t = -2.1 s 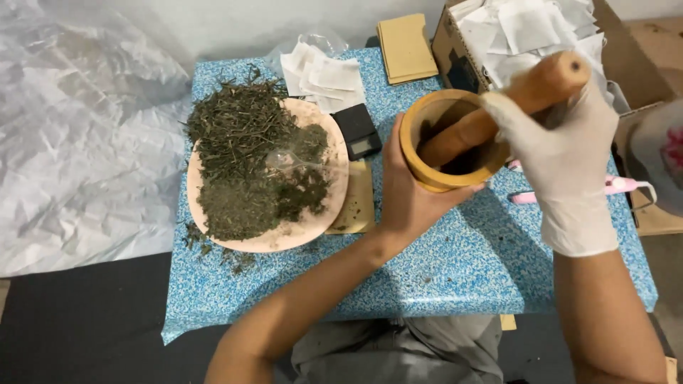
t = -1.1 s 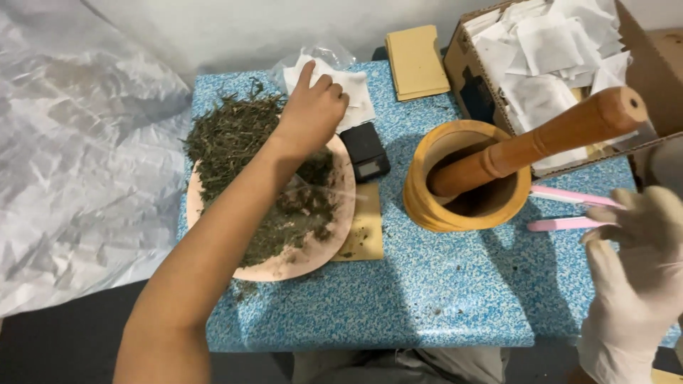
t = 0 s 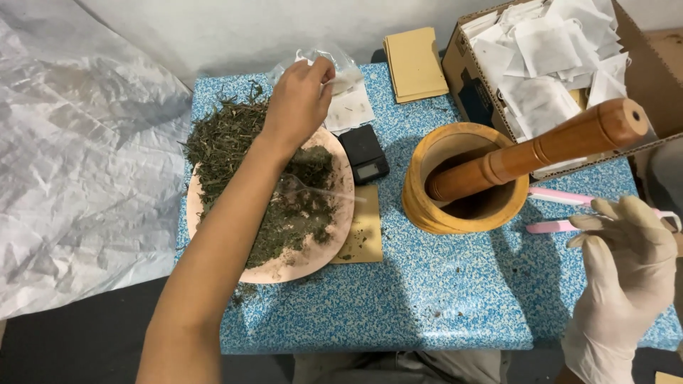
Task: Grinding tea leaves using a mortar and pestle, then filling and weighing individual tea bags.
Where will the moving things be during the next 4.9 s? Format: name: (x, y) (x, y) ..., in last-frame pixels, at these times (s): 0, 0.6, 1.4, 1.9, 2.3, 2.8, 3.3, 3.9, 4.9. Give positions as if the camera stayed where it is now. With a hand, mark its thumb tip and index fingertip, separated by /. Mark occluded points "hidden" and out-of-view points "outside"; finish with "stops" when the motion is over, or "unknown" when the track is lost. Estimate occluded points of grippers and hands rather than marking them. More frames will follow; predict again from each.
white tea bag: hidden (420, 277) (436, 280) stops
bunch of white tea bags with clear plastic wrapper: (337, 94) (324, 92) (334, 92) (340, 83) (340, 62) (335, 87) (334, 90) (331, 91) (321, 85)
left hand: (332, 85)/(331, 79) (415, 295)/(415, 289) (354, 125)/(353, 71) (342, 68)/(317, 69) (334, 34)/(330, 38) (330, 75)/(324, 76) (312, 62)/(317, 55) (273, 96)/(273, 104) (256, 67)/(253, 69)
right hand: (588, 235)/(626, 201) (584, 234)/(618, 203) (546, 220)/(568, 194) (553, 218)/(574, 196) (556, 218)/(575, 195) (553, 218)/(572, 193) (556, 217)/(575, 194) stops

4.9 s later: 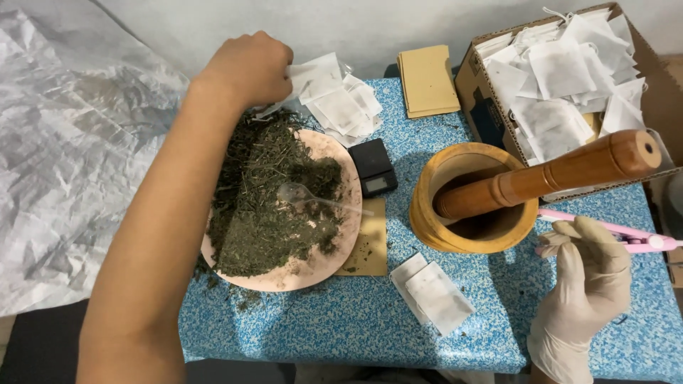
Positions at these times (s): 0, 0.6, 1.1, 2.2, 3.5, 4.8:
wooden mortar: (473, 198) (473, 198) (473, 198) (471, 200) (450, 141) (450, 141)
white tea bag: (440, 299) (440, 299) (440, 299) (453, 288) (347, 220) (334, 219)
left hand: (272, 79)/(269, 81) (313, 79)/(286, 93) (341, 73)/(309, 105) (459, 271)/(417, 170) (338, 210)/(337, 194) (341, 224)/(324, 224)
right hand: (567, 241)/(585, 219) (566, 238)/(585, 219) (563, 261)/(578, 241) (454, 289)/(468, 250) (351, 219)/(362, 173) (360, 215)/(354, 205)

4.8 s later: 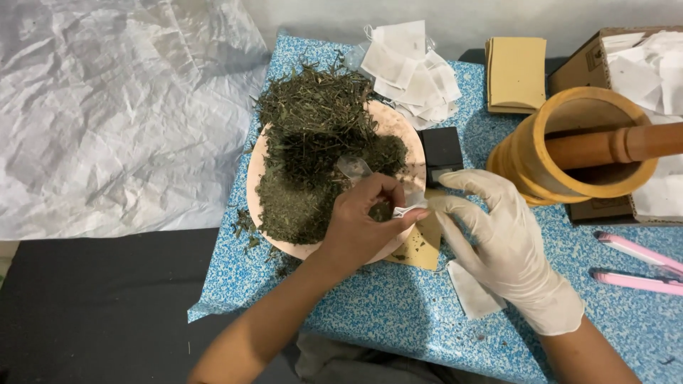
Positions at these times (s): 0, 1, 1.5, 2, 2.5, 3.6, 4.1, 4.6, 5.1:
white tea bag: (412, 207) (413, 220) (413, 228) (412, 226) (409, 232) (408, 234) (406, 230) (410, 228) (376, 167)
left hand: (420, 214)/(400, 211) (433, 237)/(434, 184) (421, 240)/(429, 212) (418, 237)/(430, 212) (417, 238)/(431, 220) (432, 242)/(437, 215) (426, 238)/(424, 214) (415, 243)/(425, 207) (381, 169)/(392, 155)
right hand: (443, 209)/(442, 197) (436, 219)/(444, 216) (431, 239)/(429, 227) (425, 240)/(436, 227) (424, 242)/(419, 227) (439, 229)/(418, 227) (437, 252)/(411, 241) (439, 246)/(422, 238) (424, 192)/(411, 167)

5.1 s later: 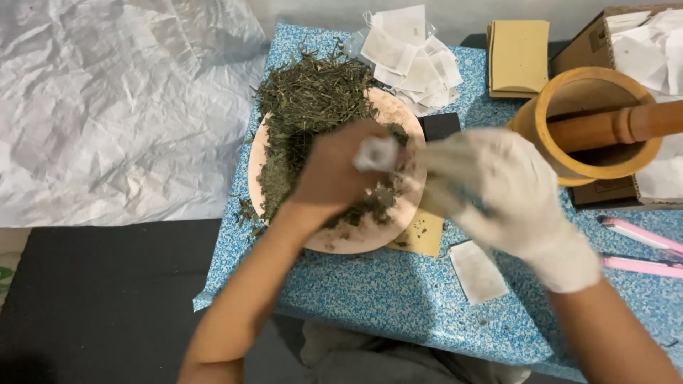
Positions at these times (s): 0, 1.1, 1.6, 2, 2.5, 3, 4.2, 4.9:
white tea bag: (377, 155) (331, 139) (338, 142) (350, 149) (365, 159) (375, 167) (379, 169) (310, 139)
clear plastic spoon: hidden (418, 152) (408, 165) (419, 155) (417, 160) (405, 159) (439, 143) (400, 174)
left hand: (381, 157)/(393, 143) (355, 134)/(342, 128) (360, 136)/(348, 131) (361, 150)/(356, 134) (369, 163)/(369, 142) (373, 181)/(378, 145) (405, 170)/(391, 166) (344, 128)/(344, 122)
right hand: (424, 176)/(411, 152) (432, 149)/(451, 152) (419, 174)/(416, 163) (441, 172)/(435, 149) (440, 174)/(435, 159) (426, 169)/(451, 165) (491, 130)/(481, 114) (457, 193)/(475, 156)

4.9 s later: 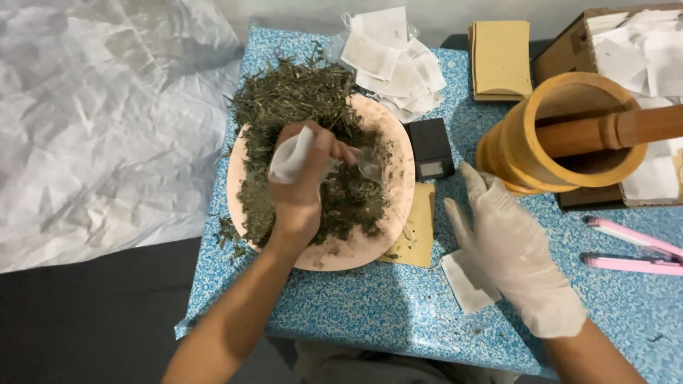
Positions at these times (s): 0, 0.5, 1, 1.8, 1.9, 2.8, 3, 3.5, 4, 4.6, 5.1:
white tea bag: (292, 156) (302, 158) (297, 159) (303, 162) (309, 165) (449, 201) (463, 190) (437, 162) (412, 144) (456, 157) (455, 156)
small black digital scale: (430, 149) (428, 146) (428, 149) (437, 170) (439, 179) hidden hidden (449, 177) stops
brown paper envelope: (413, 227) (413, 227) (413, 227) (413, 240) (412, 253) (418, 251) stops
left hand: (328, 143)/(328, 136) (341, 149)/(334, 138) (336, 149)/(329, 137) (340, 152)/(333, 141) (346, 156)/(339, 142) (483, 197)/(511, 195) (488, 203)/(504, 170) (418, 168)/(418, 160) (398, 153)/(394, 135) (456, 151)/(423, 165) (447, 139)/(439, 112)
right hand: (448, 200)/(464, 161) (433, 196)/(450, 157) (423, 189)/(452, 149) (417, 200)/(436, 125) (423, 213)/(435, 134) (462, 224)/(464, 220) (473, 204)/(473, 193) (484, 191)/(488, 177) (493, 182)/(499, 170) (503, 182)/(503, 169) (509, 185)/(510, 170)

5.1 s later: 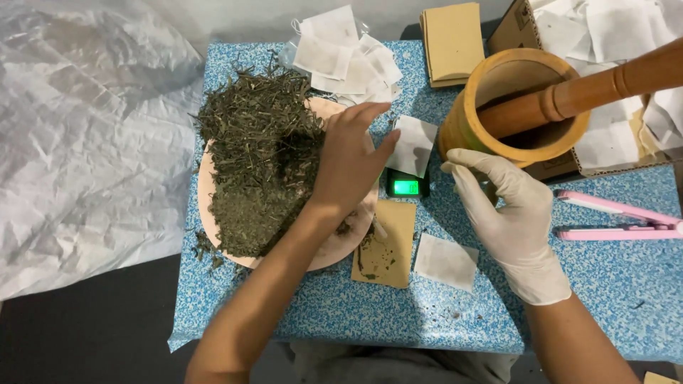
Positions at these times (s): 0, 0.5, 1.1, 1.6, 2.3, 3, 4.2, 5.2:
white tea bag: (411, 146) (411, 146) (411, 146) (408, 144) (409, 141) (576, 192) (646, 9) hidden
left hand: (398, 130)/(391, 105) (370, 145)/(370, 124) (375, 149)/(373, 128) (406, 178)/(415, 163) (385, 164)/(393, 153) (545, 214)/(560, 199) outside (425, 179)/(433, 167)
right hand: (456, 169)/(455, 154) (458, 165)/(456, 152) (456, 166)/(455, 153) (455, 166)/(452, 155) (428, 179)/(429, 159) (593, 217)/(585, 205) (634, 50)/(641, 36) (419, 171)/(418, 152)

